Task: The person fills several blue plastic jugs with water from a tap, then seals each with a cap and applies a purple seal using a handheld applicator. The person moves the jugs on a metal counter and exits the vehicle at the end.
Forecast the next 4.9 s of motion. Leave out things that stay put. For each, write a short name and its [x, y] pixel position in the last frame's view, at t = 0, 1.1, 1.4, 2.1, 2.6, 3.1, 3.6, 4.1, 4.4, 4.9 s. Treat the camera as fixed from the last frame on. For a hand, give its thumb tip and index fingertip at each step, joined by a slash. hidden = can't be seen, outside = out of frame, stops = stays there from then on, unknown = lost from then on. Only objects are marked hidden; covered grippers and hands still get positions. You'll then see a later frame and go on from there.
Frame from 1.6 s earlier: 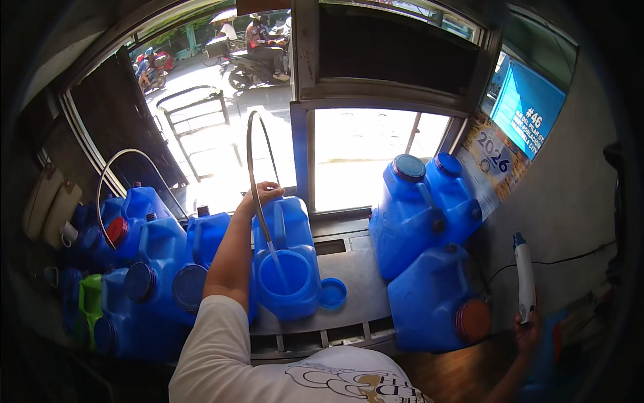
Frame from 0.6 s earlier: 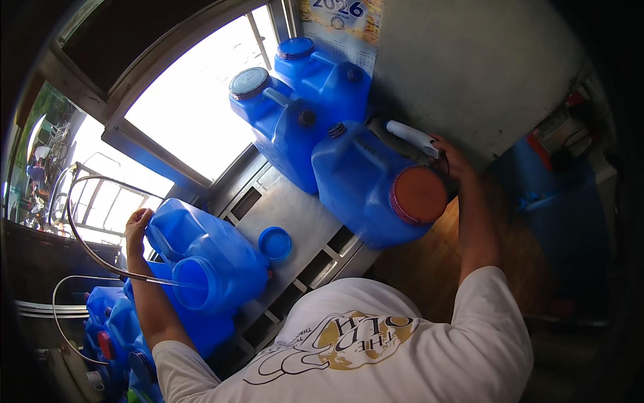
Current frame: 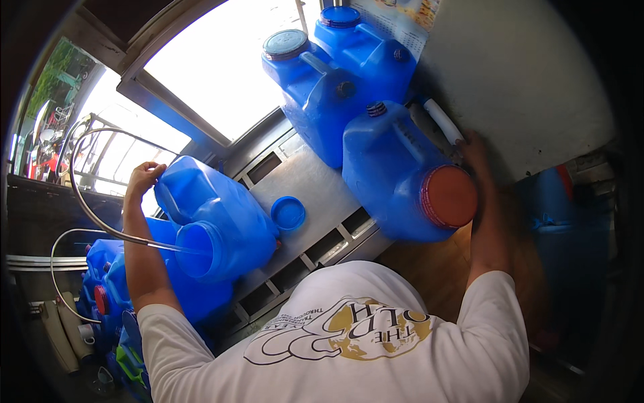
left hand: [165, 166]/[160, 167] [173, 163]/[170, 163] [166, 171]/[167, 164] [168, 168]/[169, 168] [176, 164]/[164, 177] [171, 165]/[167, 177] [170, 163]/[167, 176] [152, 260]/[138, 256] [168, 279]/[142, 283] [159, 287]/[131, 283]
right hand: [457, 141]/[466, 129] [445, 173]/[450, 152] [440, 170]/[446, 148] [435, 171]/[444, 150] [434, 173]/[444, 152] [430, 171]/[440, 151] [428, 169]/[439, 150] [415, 183]/[420, 156] [412, 194]/[414, 163] [443, 246]/[451, 227]

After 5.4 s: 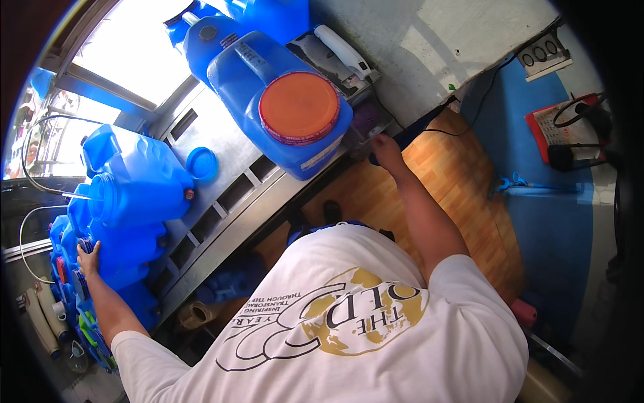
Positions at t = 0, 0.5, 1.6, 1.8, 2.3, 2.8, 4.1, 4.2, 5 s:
purple plastic shrink seal: hidden hidden hidden hidden hidden [280, 205] [222, 203] [223, 204] [208, 205]
left hand: [97, 242]/[77, 242] [110, 227]/[85, 227] [108, 238]/[83, 242] [108, 239]/[83, 243] [106, 234]/[82, 237] [147, 234]/[129, 229] [217, 211]/[220, 210] [218, 211]/[222, 212] [210, 210]/[213, 211]
right hand: [372, 142]/[372, 140] [361, 135]/[360, 124] [363, 119]/[365, 120] [371, 123]/[374, 122] [384, 124]/[381, 120] [290, 209]/[275, 195] [223, 202]/[224, 191] [222, 202]/[223, 191] [202, 197]/[205, 198]

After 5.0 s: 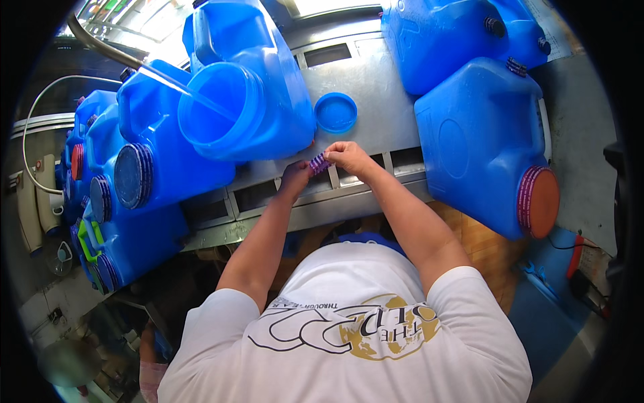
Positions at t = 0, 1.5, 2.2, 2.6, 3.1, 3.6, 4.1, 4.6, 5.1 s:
white heat gun with blue nozzle: [544, 127] [544, 127] [544, 127] [537, 128] [550, 134] [490, 249] [355, 164] [348, 156] [345, 159]
purple plastic shrink seal: [318, 163] [313, 157] [300, 150] [306, 145] stops
left hand: [313, 168]/[315, 169] [320, 158]/[320, 157] [298, 151]/[301, 157] [299, 149]/[300, 150] [297, 149]/[305, 148] [294, 145]/[307, 148] [296, 143]/[308, 144] stops
right hand: [323, 156]/[324, 157] [314, 158]/[314, 148] [569, 199]/[570, 184] [539, 155]/[550, 149] [554, 159]/[552, 155] [513, 294]/[496, 249] [379, 176]/[365, 167] [360, 177]/[356, 159] [359, 181]/[355, 163]

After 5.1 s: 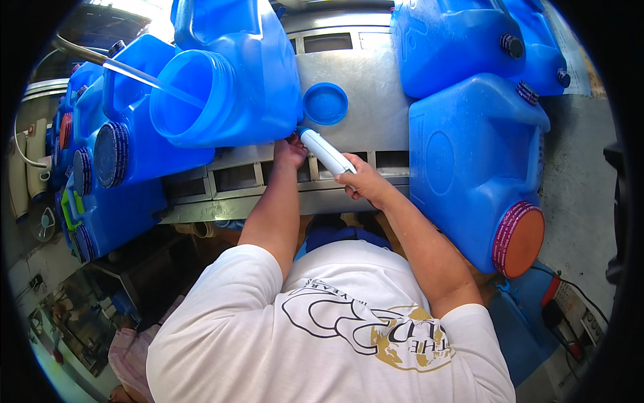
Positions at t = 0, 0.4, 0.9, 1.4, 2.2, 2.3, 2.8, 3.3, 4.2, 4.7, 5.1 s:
white heat gun with blue nozzle: [328, 153] [330, 157] [329, 153] [330, 151] [328, 162] [328, 163] [318, 162] [301, 164] [328, 136] [336, 149] [326, 159]
left hand: [282, 127]/[291, 129] [283, 125]/[291, 128] [282, 126]/[290, 126] [281, 125]/[293, 126] [286, 135]/[292, 139] [285, 145]/[286, 145] [121, 131]/[93, 128] [126, 118]/[103, 115] [125, 117]/[102, 115] [123, 119]/[101, 116] [119, 125]/[100, 119]
right hand: [337, 179]/[337, 158] [339, 183]/[340, 162] [338, 180]/[339, 157] [340, 173]/[340, 157] [340, 184]/[341, 166] [338, 186]/[340, 167] [325, 191]/[334, 166] [306, 192]/[320, 164] [345, 146]/[341, 131] [355, 158]/[347, 146] [341, 170]/[336, 156]

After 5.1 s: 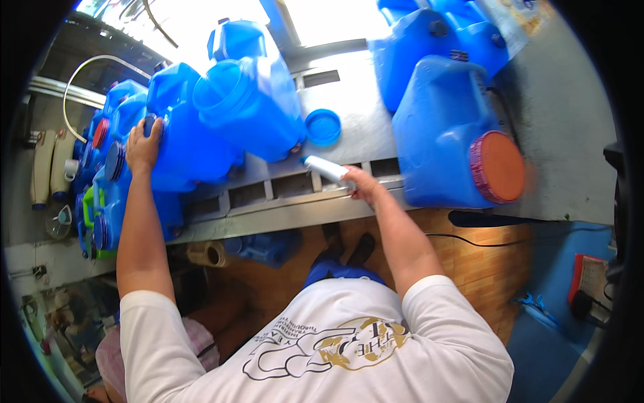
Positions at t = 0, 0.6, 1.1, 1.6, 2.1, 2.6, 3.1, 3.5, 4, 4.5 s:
white heat gun with blue nozzle: [328, 170] [543, 142] [514, 126] [514, 119] [516, 124] stops
left hand: [158, 126]/[141, 121] [170, 120]/[150, 119] [176, 119]/[148, 121] [176, 116]/[148, 119] [177, 119]/[150, 116] [178, 118]/[154, 114] [175, 107]/[159, 115] stops
right hand: [341, 177]/[336, 169] [533, 206]/[533, 152] [515, 138]/[514, 130] [505, 135]/[517, 127] [520, 21]/[527, 22] [458, 50]/[466, 58] [457, 56]/[470, 62] stops

